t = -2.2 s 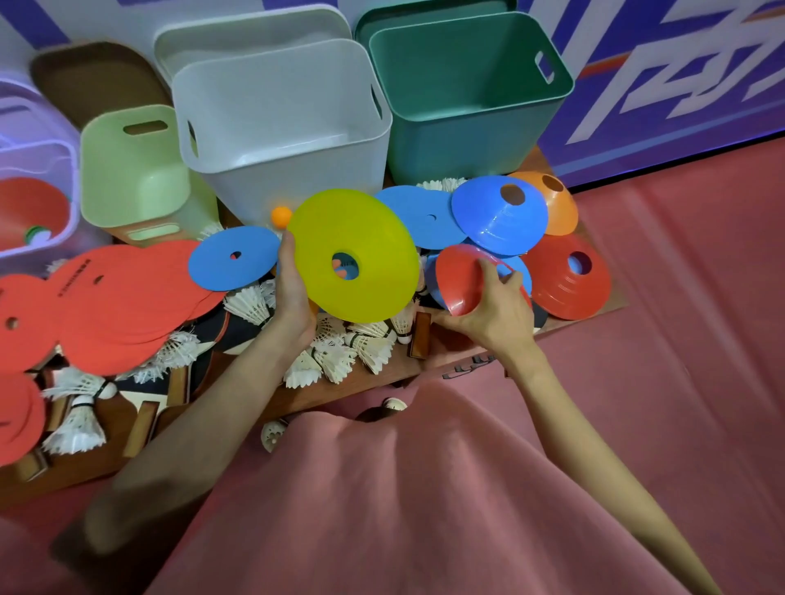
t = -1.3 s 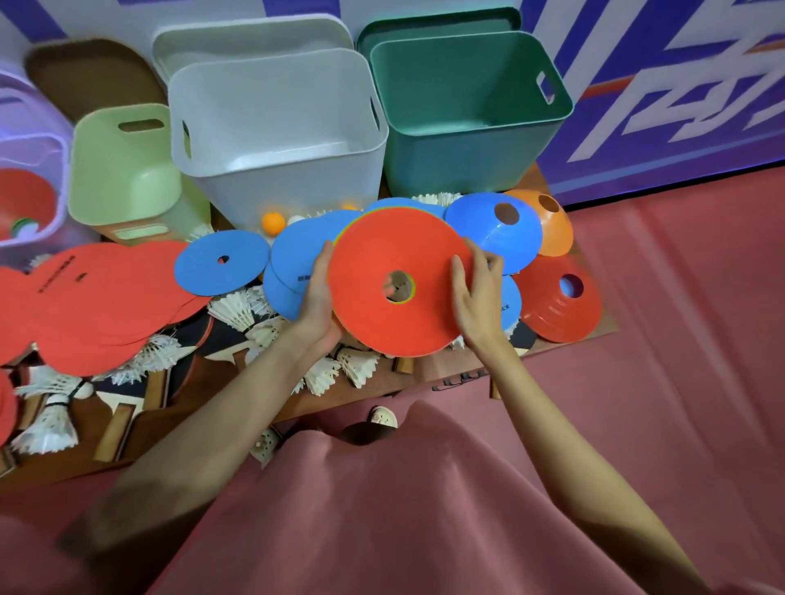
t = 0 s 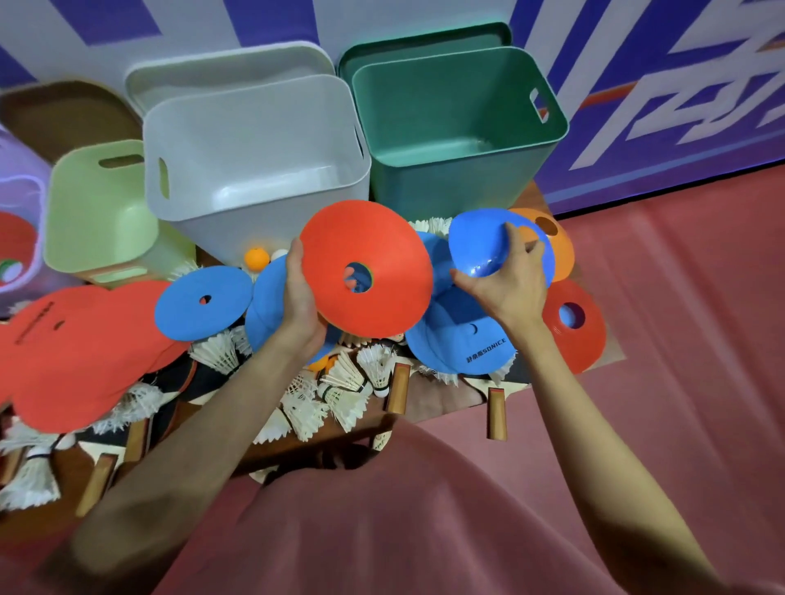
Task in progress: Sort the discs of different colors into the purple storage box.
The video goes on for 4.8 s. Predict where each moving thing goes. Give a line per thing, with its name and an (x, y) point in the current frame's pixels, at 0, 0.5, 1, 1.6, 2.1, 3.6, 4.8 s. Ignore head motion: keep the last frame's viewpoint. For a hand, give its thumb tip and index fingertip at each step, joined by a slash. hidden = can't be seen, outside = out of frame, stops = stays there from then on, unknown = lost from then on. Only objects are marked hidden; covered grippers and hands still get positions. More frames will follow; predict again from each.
red cone disc: (364, 270) (404, 334) hidden hidden hidden hidden hidden
blue cone disc: (497, 248) (418, 262) (438, 284) (449, 293) (446, 290) hidden hidden
red cone disc: (573, 324) (573, 324) (573, 324) (555, 323) (556, 315) (443, 264) (265, 309)
orange cone disc: (551, 243) (551, 243) (551, 243) (551, 243) (551, 243) (534, 234) (338, 305)
left hand: (305, 240)/(344, 243) (338, 244)/(372, 244) (380, 249)/(416, 255) (394, 250)/(425, 259) (394, 249)/(429, 261) (398, 224)/(429, 234) (224, 289)/(271, 277)
right hand: (454, 271)/(505, 225) (498, 238)/(484, 278) (509, 277)/(509, 261) (546, 335)/(561, 296) (528, 326)/(583, 307) (534, 243)/(537, 235) (391, 270)/(360, 293)

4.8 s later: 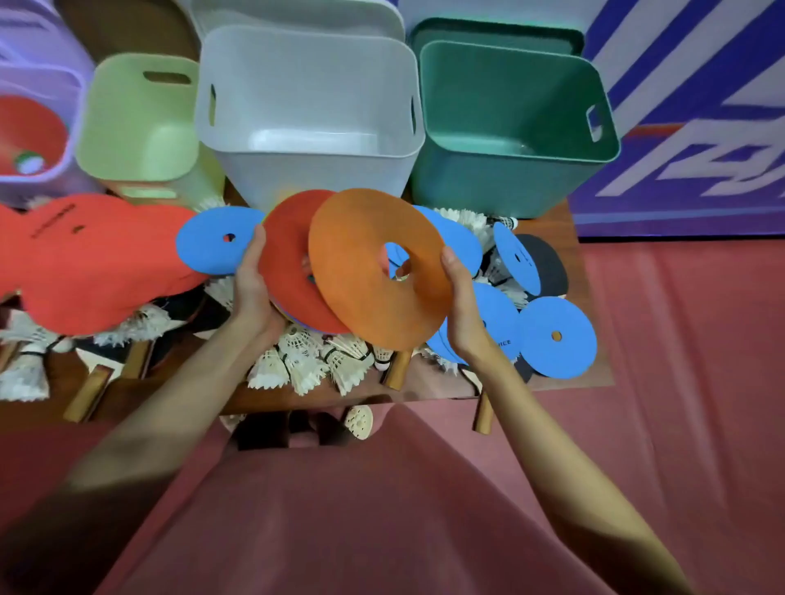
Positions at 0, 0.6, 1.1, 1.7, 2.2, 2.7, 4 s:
orange cone disc: (381, 267) (139, 213) outside outside outside stops

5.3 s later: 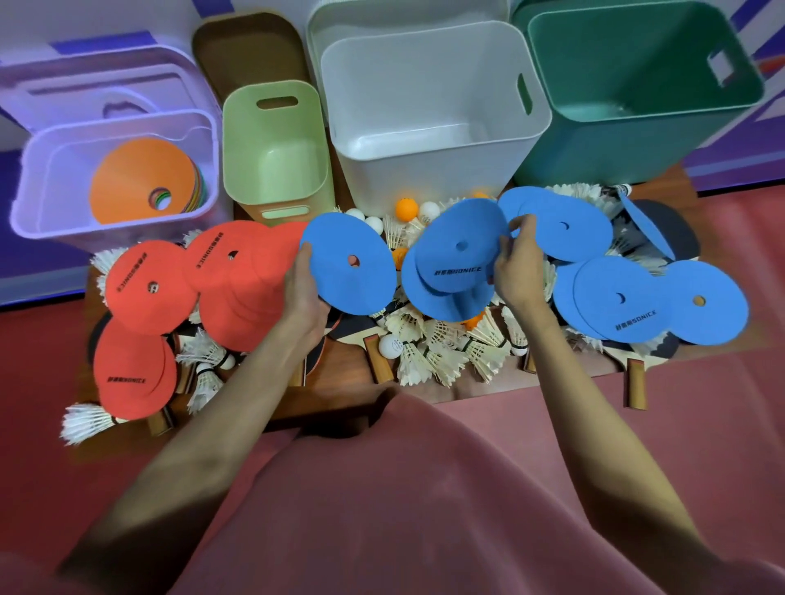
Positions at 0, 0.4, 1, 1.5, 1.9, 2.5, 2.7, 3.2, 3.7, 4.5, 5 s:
flat blue disc: (461, 245) (406, 254) (390, 271) (369, 271) (340, 273) hidden hidden hidden hidden hidden hidden
flat blue disc: (439, 298) (439, 298) (450, 275) (448, 267) (418, 257) (435, 256) (448, 241) (450, 240) (425, 259) hidden hidden
flat blue disc: (568, 226) (568, 226) (568, 226) (568, 226) (568, 226) (568, 226) (561, 227) (560, 225) (475, 232) (436, 248) (414, 244)
flat blue disc: (512, 202) (512, 202) (512, 202) (512, 202) (512, 202) (512, 202) (512, 202) (512, 202) (512, 202) (534, 218) (534, 199)
left hand: (310, 244)/(326, 243) (344, 234)/(365, 231) (346, 247)/(374, 248) (318, 247)/(351, 246) (319, 251)/(348, 250) (390, 227)/(427, 231) (397, 209)/(434, 212) (404, 204)/(434, 209) (412, 212)/(440, 215) (406, 214)/(442, 216) (378, 216)/(413, 214)
right hand: (506, 235)/(509, 231) (459, 251)/(463, 247) (481, 282)/(494, 281) (485, 280)/(490, 275) (473, 265)/(475, 258) (508, 247)/(499, 244) (585, 251)/(584, 251) (595, 236)/(604, 239) (535, 236)/(540, 230) (564, 238)/(577, 245) (569, 225)/(575, 217)

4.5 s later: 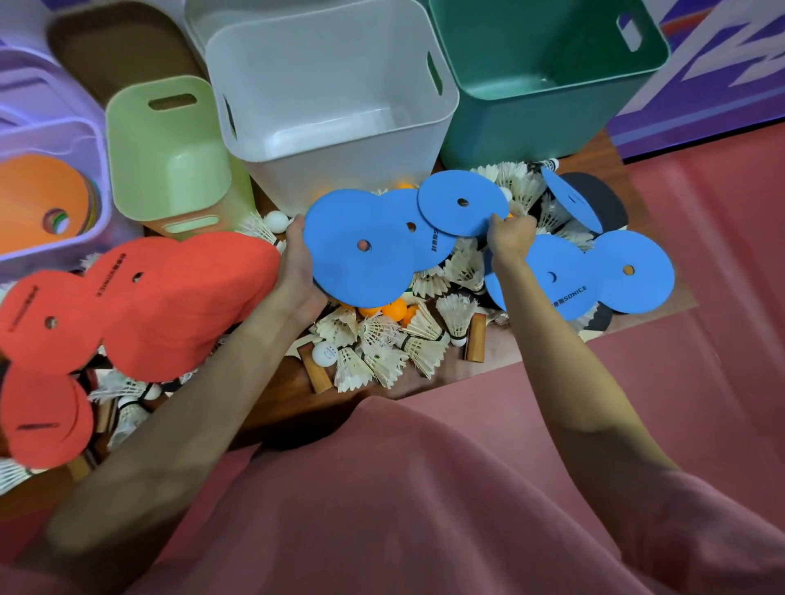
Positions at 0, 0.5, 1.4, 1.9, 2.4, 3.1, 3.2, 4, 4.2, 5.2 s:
flat blue disc: (362, 245) (335, 246) hidden hidden hidden hidden hidden hidden hidden hidden
flat blue disc: (462, 202) (454, 185) (206, 258) (37, 196) (50, 208) (44, 212) stops
flat blue disc: (420, 229) (420, 229) (420, 229) (420, 229) (420, 229) (420, 229) (420, 229) (411, 228) (410, 228) (461, 214)
left hand: (311, 217)/(350, 215) (280, 221)/(320, 216) (98, 257)/(128, 240) outside outside (60, 182)/(76, 158) (112, 196)/(130, 177) (386, 259)/(374, 235) (385, 259)/(374, 234) (442, 203)/(443, 203)
right hand: (492, 221)/(503, 228) (488, 210)/(492, 202) (226, 244)/(242, 240) (38, 169)/(53, 189) (51, 182)/(72, 200) (247, 216)/(254, 192) (299, 235)/(308, 213) (454, 232)/(460, 213) (445, 222)/(458, 202) (564, 207)/(548, 219)

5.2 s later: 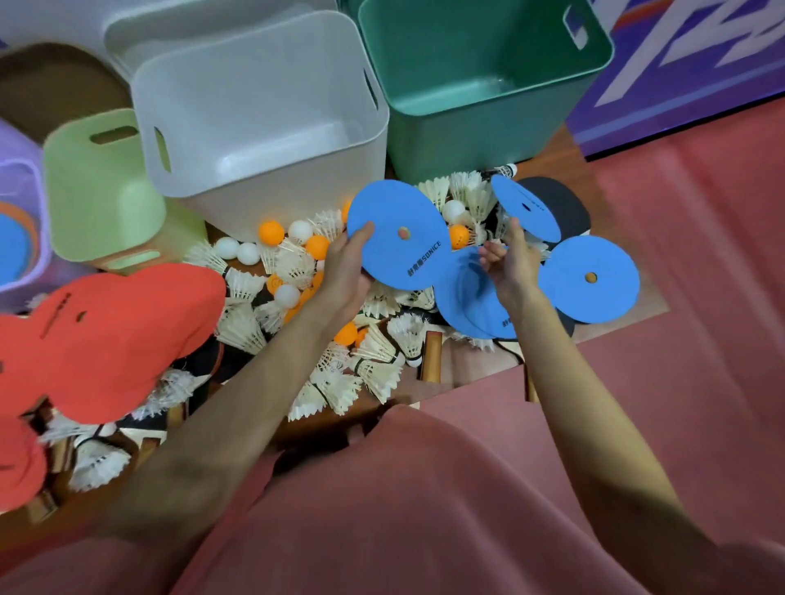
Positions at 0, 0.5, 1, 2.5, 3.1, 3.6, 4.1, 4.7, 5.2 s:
flat blue disc: (525, 209) (529, 200) (424, 248) (368, 272) hidden hidden hidden hidden hidden
flat blue disc: (487, 296) (487, 296) (487, 296) (447, 268) (411, 286) (399, 279) (381, 280) hidden hidden
flat blue disc: (449, 292) (449, 292) (449, 292) (449, 292) (481, 291) (481, 286) (472, 259) (465, 284) (473, 289)
left hand: (373, 227)/(380, 225) (363, 221)/(381, 217) (368, 219)/(412, 220) (354, 245)/(390, 241) (357, 258)/(400, 258) (345, 251)/(387, 248) (344, 252)/(380, 249) (413, 245)/(453, 253) (425, 249)/(468, 259)
right hand: (509, 220)/(496, 233) (525, 236)/(532, 218) (474, 264)/(464, 245) (503, 282)/(504, 278) (511, 287)/(529, 285) (526, 273)/(531, 277) (529, 263)/(531, 265) (555, 295)/(555, 295) (590, 313)/(603, 318)

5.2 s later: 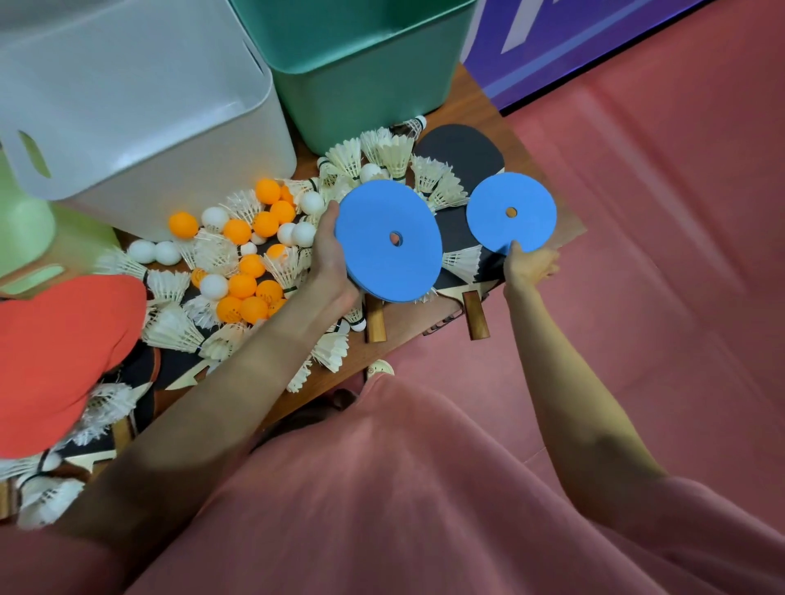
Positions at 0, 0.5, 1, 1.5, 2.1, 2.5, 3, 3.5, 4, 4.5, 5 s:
flat blue disc: (392, 239) (347, 238) (157, 268) hidden hidden hidden hidden hidden hidden hidden hidden
flat blue disc: (512, 213) (496, 178) (242, 239) (10, 310) outside outside outside stops
flat red disc: (83, 326) (83, 326) (83, 326) (83, 326) (83, 326) (83, 326) (83, 326) (110, 316) (87, 322) (69, 308) outside
flat red disc: hidden hidden hidden hidden hidden hidden hidden hidden hidden (109, 353) (92, 325)
left hand: (331, 205)/(376, 207) (282, 208)/(323, 206) (137, 244)/(186, 225) outside outside outside outside outside (22, 369)/(17, 349) (12, 338)/(0, 323) outside
right hand: (514, 244)/(528, 247) (509, 219)/(519, 211) (287, 247)/(295, 241) (33, 305)/(71, 288) outside outside outside (120, 311)/(156, 302) (94, 317)/(134, 298) (100, 314)/(119, 297) (84, 352)/(120, 328)

